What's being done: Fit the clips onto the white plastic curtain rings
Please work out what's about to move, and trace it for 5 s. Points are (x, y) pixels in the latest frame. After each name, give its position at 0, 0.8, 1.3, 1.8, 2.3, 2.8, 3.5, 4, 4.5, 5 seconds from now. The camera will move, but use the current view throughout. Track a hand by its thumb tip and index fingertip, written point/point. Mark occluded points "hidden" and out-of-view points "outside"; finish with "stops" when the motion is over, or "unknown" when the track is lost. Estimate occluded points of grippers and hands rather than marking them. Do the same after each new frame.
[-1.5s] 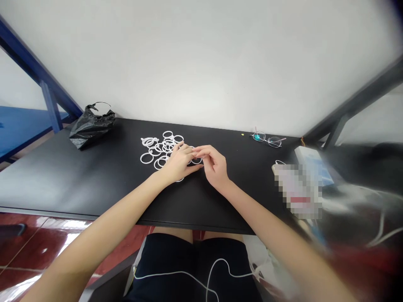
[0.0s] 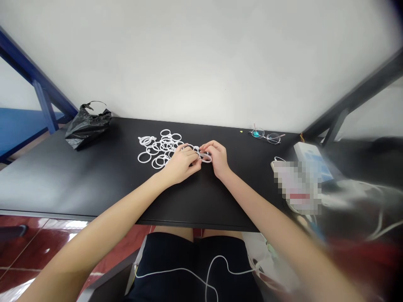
pile of white curtain rings: (163, 149) (163, 149) (163, 149) (175, 156) (181, 160) (185, 159) (182, 158) (184, 152) stops
bunch of white curtain rings: hidden hidden hidden hidden hidden hidden hidden hidden (188, 163) (200, 157)
left hand: (199, 160)/(194, 168) (200, 152)/(195, 165) (195, 150)/(190, 158) (168, 136)/(164, 131) (185, 147)/(185, 140) (183, 139)/(182, 133) (176, 137)/(174, 141) (177, 137)/(171, 147) (170, 152)/(170, 148) (174, 140)/(170, 142)
right hand: (206, 148)/(206, 150) (201, 151)/(201, 163) (200, 149)/(202, 156) (190, 155)/(194, 147) (176, 178)/(186, 146) (193, 165)/(196, 148) (188, 159)/(189, 147) (171, 178)/(168, 178) (189, 163)/(189, 163) (197, 155)/(199, 158)

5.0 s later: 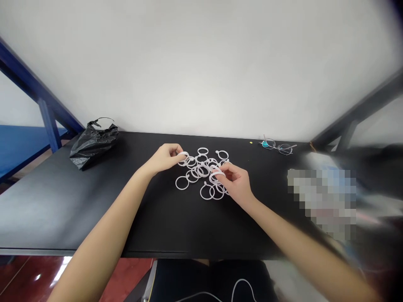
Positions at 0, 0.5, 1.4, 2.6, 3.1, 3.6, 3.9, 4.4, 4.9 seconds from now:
bunch of white curtain rings: (216, 175) (210, 177) (197, 161) (207, 166) (219, 177) (218, 182) (217, 178) (216, 180) (210, 177)
left hand: (186, 157)/(181, 159) (214, 167)/(213, 179) (195, 145)/(211, 158) (222, 176)/(225, 181) (230, 193)/(229, 200) (233, 192)/(227, 206) (230, 187)/(229, 201) (229, 189)/(232, 203) (216, 188)/(213, 204)
right hand: (214, 173)/(215, 176) (211, 176)/(213, 172) (220, 167)/(221, 170) (218, 169)/(218, 162) (212, 181)/(210, 169) (214, 175)/(206, 170) (215, 172)/(204, 171) (215, 173)/(203, 172) (224, 191)/(211, 175)

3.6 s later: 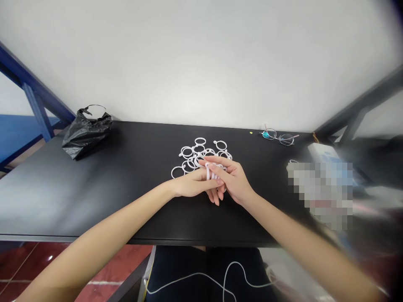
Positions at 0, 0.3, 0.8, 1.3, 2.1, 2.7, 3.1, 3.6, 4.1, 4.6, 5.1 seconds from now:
bunch of white curtain rings: (214, 172) (213, 168) (212, 169) (205, 166) (209, 167) (209, 166) (206, 173) (205, 173) (206, 175) (211, 181) (215, 185)
left hand: (230, 181)/(224, 196) (226, 176)/(225, 191) (226, 178)/(229, 193) (210, 177)/(208, 194) (207, 179)/(210, 176) (214, 164)/(210, 169) (213, 174)/(207, 173) (209, 170)/(205, 166) (205, 174)/(213, 164) (212, 180)/(226, 170) (217, 185)/(231, 172)
right hand: (210, 164)/(202, 159) (211, 161)/(200, 161) (211, 162)/(200, 162) (220, 180)/(207, 165) (208, 182)/(208, 177) (211, 169)/(208, 177) (207, 172)/(203, 182) (199, 182)/(201, 190) (196, 189)/(195, 188) (200, 189)/(196, 195) (200, 198)/(205, 206)

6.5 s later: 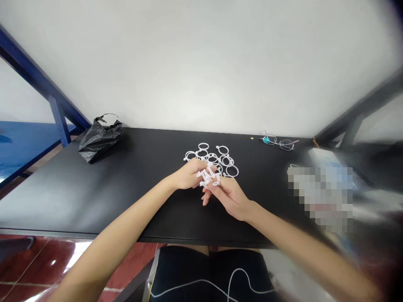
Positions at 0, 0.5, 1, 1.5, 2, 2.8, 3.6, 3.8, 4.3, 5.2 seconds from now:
bunch of white curtain rings: (209, 178) (187, 159) (146, 152) (144, 155) stops
bunch of white curtain rings: hidden hidden hidden hidden (192, 165) (206, 160) (202, 161) (201, 164) (206, 175) (202, 179)
left hand: (217, 171)/(203, 183) (180, 162)/(185, 166) (146, 147)/(142, 146) (184, 185)/(184, 183) (180, 179)/(178, 183) (186, 166)/(188, 168) (199, 158)/(208, 156) (206, 165)/(215, 166) (219, 189)/(220, 194) (199, 179)/(206, 173)
right hand: (210, 186)/(206, 200) (219, 164)/(214, 159) (221, 160)/(220, 161) (201, 175)/(198, 167) (195, 169)/(192, 168) (205, 168)/(211, 159) (212, 162)/(210, 158) (211, 159)/(212, 153) (201, 173)/(196, 172) (193, 189)/(198, 192)

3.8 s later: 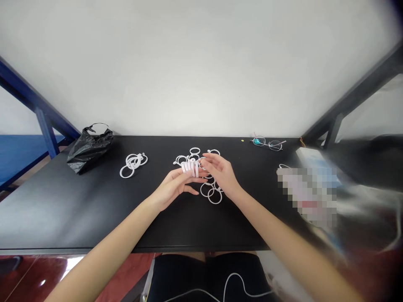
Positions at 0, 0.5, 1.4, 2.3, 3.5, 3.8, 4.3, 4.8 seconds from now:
bunch of white curtain rings: (190, 169) (196, 179) (193, 183) (184, 188) (190, 182) (187, 186) (189, 182) (185, 176)
left hand: (195, 170)/(205, 170) (208, 192)/(210, 198) (190, 184)/(197, 177) (196, 178)/(196, 183) (190, 180)/(193, 181) (190, 181)/(184, 188) (188, 182)/(197, 180) (181, 175)/(181, 181)
right hand: (200, 163)/(202, 157) (189, 178)/(185, 177) (182, 194)/(188, 197) (180, 201)/(180, 205) (188, 181)/(193, 198) (186, 193)/(191, 211) (191, 182)/(198, 200) (197, 169)/(191, 179)

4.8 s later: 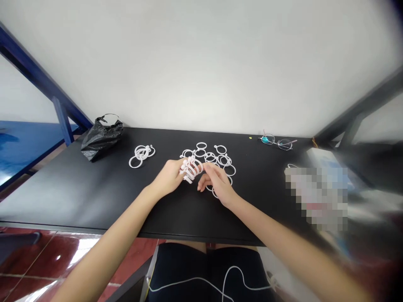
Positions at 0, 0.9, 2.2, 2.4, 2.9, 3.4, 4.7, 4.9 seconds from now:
bunch of white curtain rings: (191, 169) hidden (146, 169) stops
bunch of white curtain rings: hidden (188, 156) (183, 146) (184, 150) (202, 161) (198, 156) (201, 158) (202, 153)
left hand: (187, 168)/(186, 174) (185, 160)/(184, 157) (180, 132)/(187, 135) (189, 136)/(191, 140) (209, 153)/(210, 154) (202, 146)/(205, 148) (205, 148)/(209, 151) (206, 148)/(210, 156)
right hand: (204, 163)/(196, 172) (217, 160)/(214, 156) (204, 153)/(203, 153) (206, 156)/(206, 157) (210, 158)/(212, 160) (214, 152)/(212, 151) (216, 150)/(217, 151) (211, 149)/(212, 159)

